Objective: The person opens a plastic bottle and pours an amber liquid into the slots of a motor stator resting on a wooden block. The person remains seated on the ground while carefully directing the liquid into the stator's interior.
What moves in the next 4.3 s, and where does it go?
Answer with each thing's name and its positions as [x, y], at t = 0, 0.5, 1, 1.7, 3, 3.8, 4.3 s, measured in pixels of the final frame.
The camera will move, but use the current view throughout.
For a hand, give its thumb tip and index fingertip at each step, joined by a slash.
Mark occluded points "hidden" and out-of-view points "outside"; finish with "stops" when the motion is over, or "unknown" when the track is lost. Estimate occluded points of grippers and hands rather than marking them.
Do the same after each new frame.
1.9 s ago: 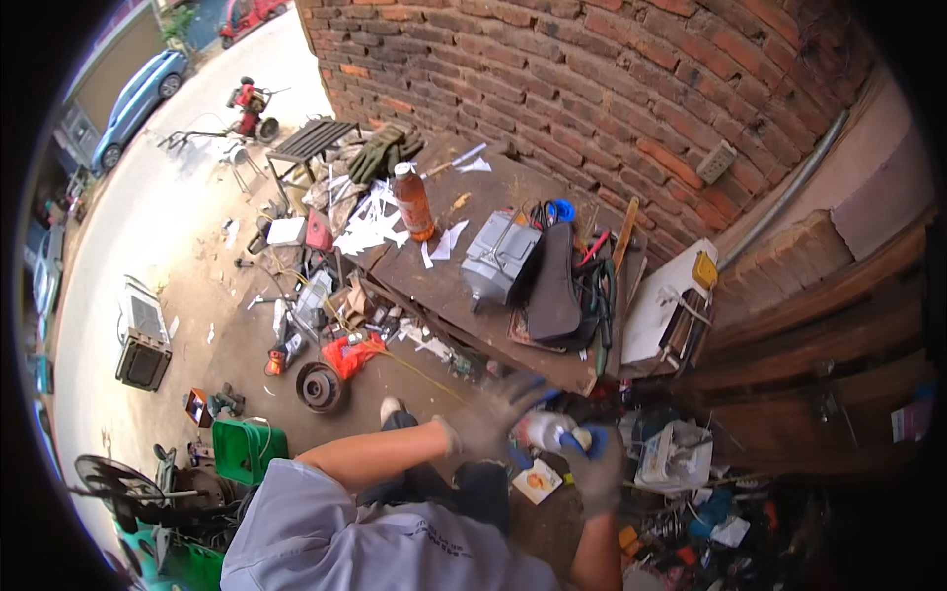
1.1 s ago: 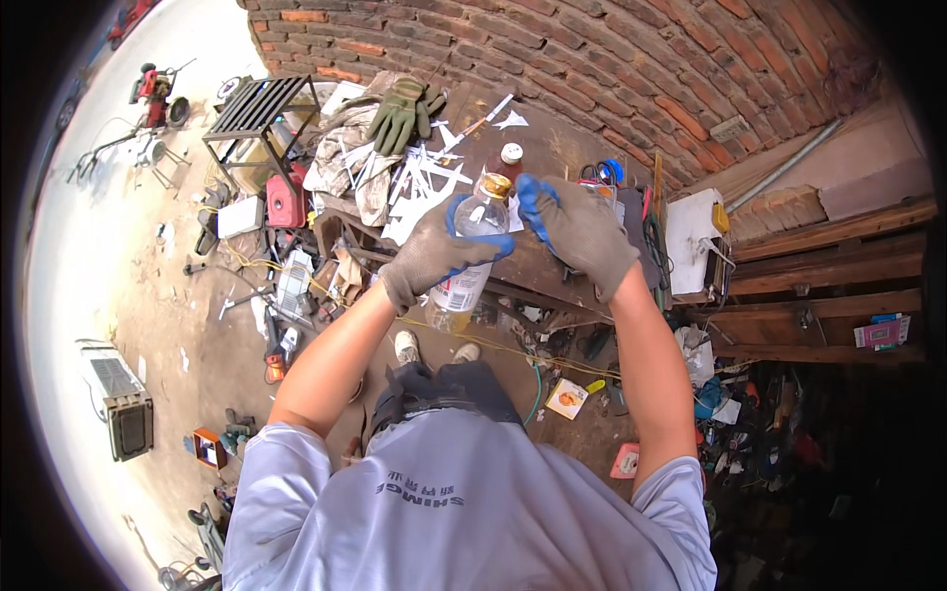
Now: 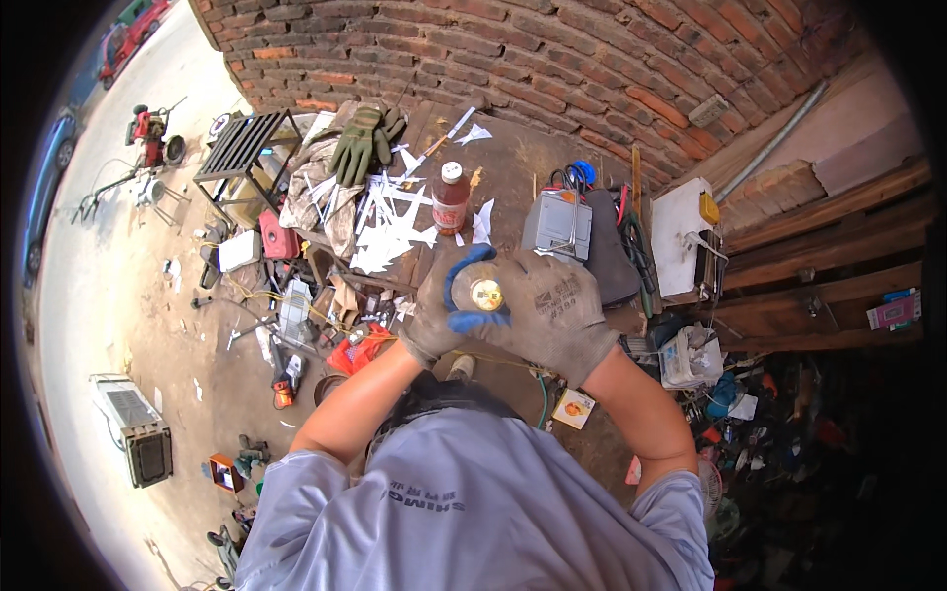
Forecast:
clear near-empty plastic bottle: [475, 290] [470, 326] [450, 299] [469, 272] [437, 273] [379, 265] [370, 255]
gold bottle cap: [485, 294] hidden hidden hidden hidden [443, 286] [435, 288]
left hand: [504, 321]/[474, 250] [487, 349]/[494, 300] [470, 336]/[495, 280] [422, 298]/[419, 253] [457, 308]/[446, 244] [389, 316]/[432, 290] [357, 291]/[423, 289]
right hand: [466, 329]/[497, 272] [477, 303]/[506, 307] [455, 292]/[468, 273] [566, 248]/[562, 266] [451, 253]/[474, 267] [430, 285]/[426, 250] [422, 304]/[408, 283]

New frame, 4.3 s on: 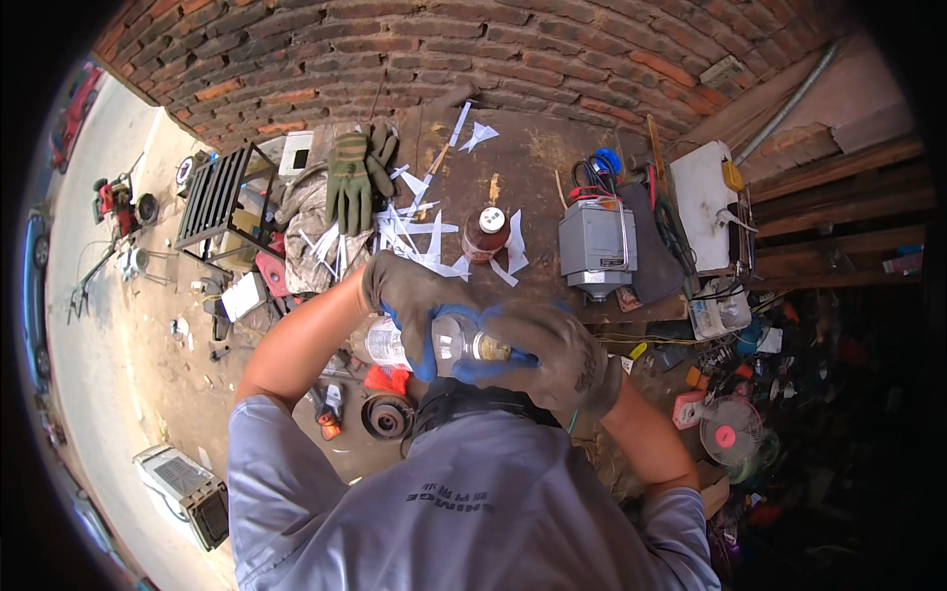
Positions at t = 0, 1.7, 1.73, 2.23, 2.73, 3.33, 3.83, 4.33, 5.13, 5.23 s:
clear near-empty plastic bottle: [422, 343] [467, 181] [468, 182] [460, 193] stops
plastic bottle of amber liquid: [485, 235] [485, 235] [485, 235] [472, 245] hidden hidden [499, 264] [508, 261] stops
gold bottle cap: [494, 349] [522, 285] stops
white bottle cap: [491, 219] [491, 219] [491, 219] [483, 218] hidden hidden [478, 255] [467, 262] stops
left hand: [414, 376]/[483, 353] [471, 206]/[458, 151] [468, 206]/[456, 151] [485, 267]/[453, 219] [508, 261]/[481, 231] [514, 274]/[494, 240] [518, 274]/[494, 233] [519, 275]/[495, 232] stops
right hand: [494, 381]/[476, 368] [525, 261]/[540, 240] [519, 255]/[537, 231] [465, 224]/[511, 221] [464, 245]/[511, 256] [466, 265]/[496, 256] [479, 272]/[508, 242] [501, 274]/[500, 240] stops

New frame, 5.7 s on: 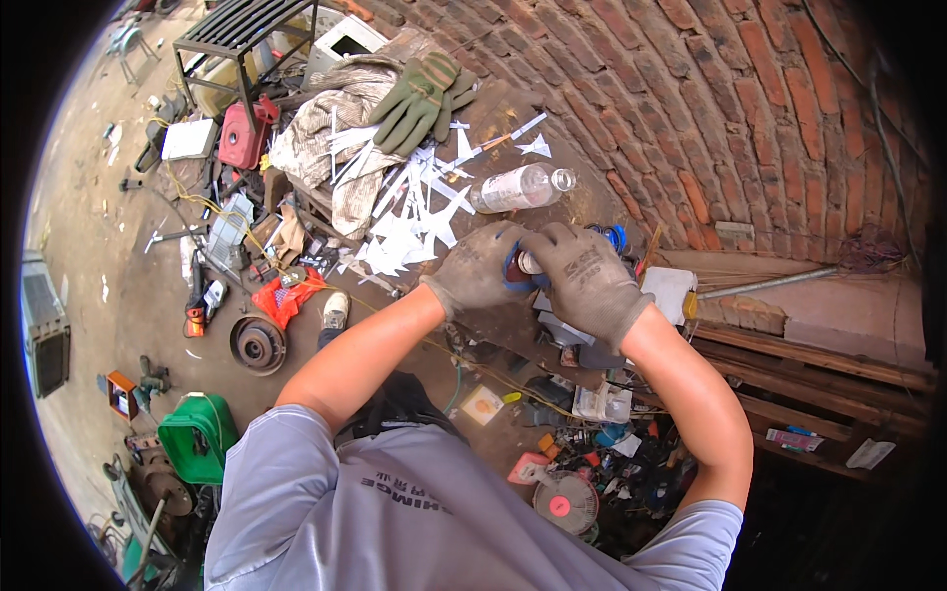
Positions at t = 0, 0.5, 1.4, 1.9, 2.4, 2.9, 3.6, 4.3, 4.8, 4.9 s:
clear near-empty plastic bottle: [519, 189] [519, 189] [519, 189] [540, 188] [542, 191] [543, 192] [543, 193] [537, 191] [661, 253] [678, 330]
plastic bottle of amber liquid: [518, 266] [517, 266] [516, 266] [495, 261] stops
white bottle cap: [528, 262] [534, 262] [571, 246] [579, 186] [565, 185] [563, 184] [563, 186] [654, 252] [711, 303] [710, 395]
left hand: [525, 287]/[532, 236] [530, 288]/[533, 237] [531, 299]/[532, 226] [541, 219]/[557, 157] [549, 216]/[556, 171] [549, 216]/[554, 168] [555, 211]/[554, 173] [551, 202]/[549, 169] [484, 256]/[505, 178] [480, 293]/[496, 205]
right hand: [535, 278]/[542, 244] [547, 280]/[538, 241] [572, 272]/[561, 233] [583, 206]/[581, 174] [581, 197]/[565, 174] [579, 172]/[592, 166] [564, 189]/[571, 175] [553, 184]/[567, 177] [717, 312]/[709, 301] [721, 393]/[714, 383]

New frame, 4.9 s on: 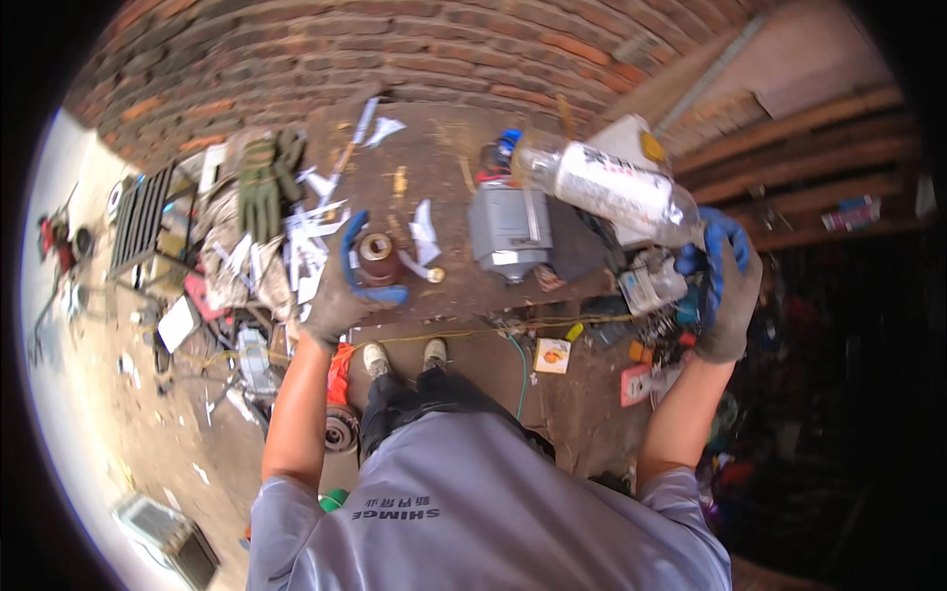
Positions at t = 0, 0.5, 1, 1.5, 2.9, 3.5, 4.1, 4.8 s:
clear near-empty plastic bottle: [610, 189] [632, 358] hidden hidden hidden hidden hidden hidden
plastic bottle of amber liquid: [377, 260] [369, 265] [378, 349] [401, 416] [323, 573] [282, 560] [195, 585] [122, 541]
gold bottle cap: [435, 275] [435, 275] [435, 275] [422, 303] [317, 580] [268, 551] [189, 575] hidden
left hand: [398, 292]/[359, 215] [369, 266]/[336, 229] [393, 351]/[333, 314] [431, 408]/[370, 388] [345, 552]/[296, 547] [303, 540]/[258, 533] [201, 572]/[177, 564] [129, 532]/[111, 526]
right hand: [707, 226]/[694, 218] [657, 365]/[649, 372] [455, 316]/[456, 288] [423, 325]/[411, 295] [329, 580]/outside [274, 561]/[255, 552] [189, 580]/[181, 579] [117, 536]/[113, 533]

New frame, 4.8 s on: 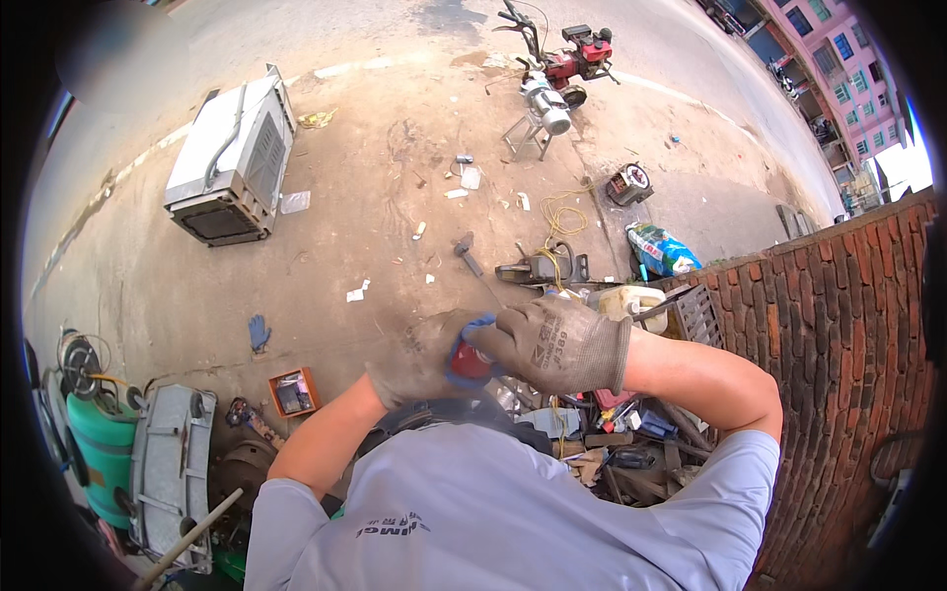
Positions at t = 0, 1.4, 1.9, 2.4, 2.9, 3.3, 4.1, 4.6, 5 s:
plastic bottle of amber liquid: [472, 358] [603, 112] [671, 95] [690, 100] [710, 114] [720, 121] [713, 113] stops
gold bottle cap: hidden hidden [680, 89] [699, 94] [720, 106] [728, 115] [721, 109] stops
left hand: [485, 377]/[491, 317] [602, 119]/[616, 113] [668, 99]/[680, 97] [689, 102]/[696, 103] [707, 113]/[715, 118] [715, 116]/[725, 127] [709, 109]/[718, 118] stops
right hand: [505, 367]/[490, 331] [612, 104]/[619, 110] [681, 85]/[686, 95] [698, 94]/[700, 96] [718, 105]/[721, 107] [727, 114]/[731, 117] [718, 104]/[722, 111] [715, 103]/[716, 105] [712, 98]/[721, 109]

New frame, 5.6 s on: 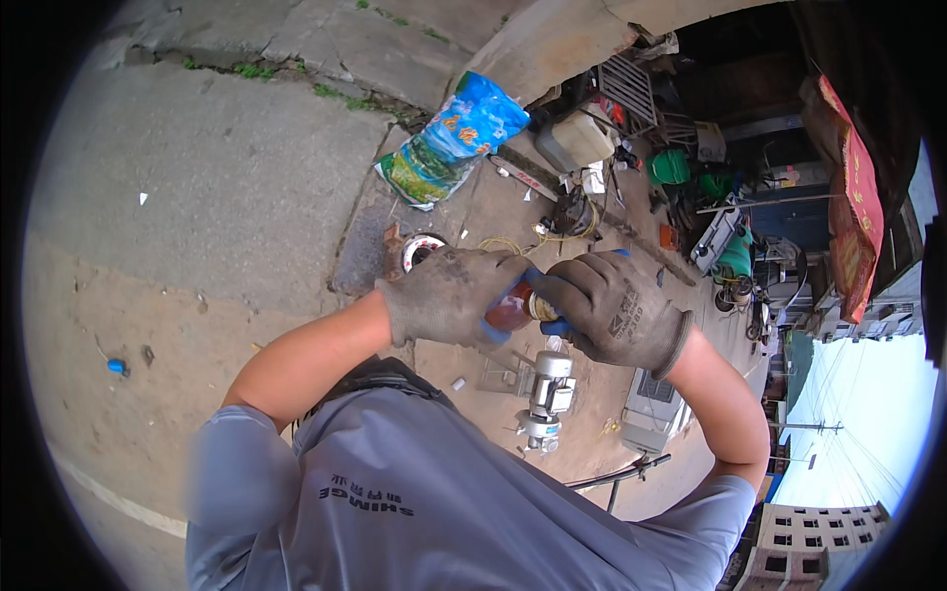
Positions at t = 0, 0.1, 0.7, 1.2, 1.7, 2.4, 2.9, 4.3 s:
plastic bottle of amber liquid: [511, 309] [511, 309] [510, 338] [493, 320] [470, 334] [450, 315] [450, 338] [432, 342]
gold bottle cap: [545, 306] [545, 307] [539, 335] [521, 317] [493, 334] [462, 316] [454, 343] [466, 353]
left hand: [501, 338]/[522, 273] [502, 342]/[521, 276] [503, 363]/[522, 309] [489, 349]/[503, 290] [473, 363]/[493, 302] [456, 341]/[464, 280] [460, 349]/[472, 307] [399, 218]/[394, 227]
right hand: [555, 331]/[540, 271] [553, 335]/[548, 286] [537, 355]/[548, 312] [503, 336]/[537, 314] [481, 355]/[508, 321] [471, 348]/[491, 316] [419, 335]/[438, 325] [419, 333]/[439, 342]

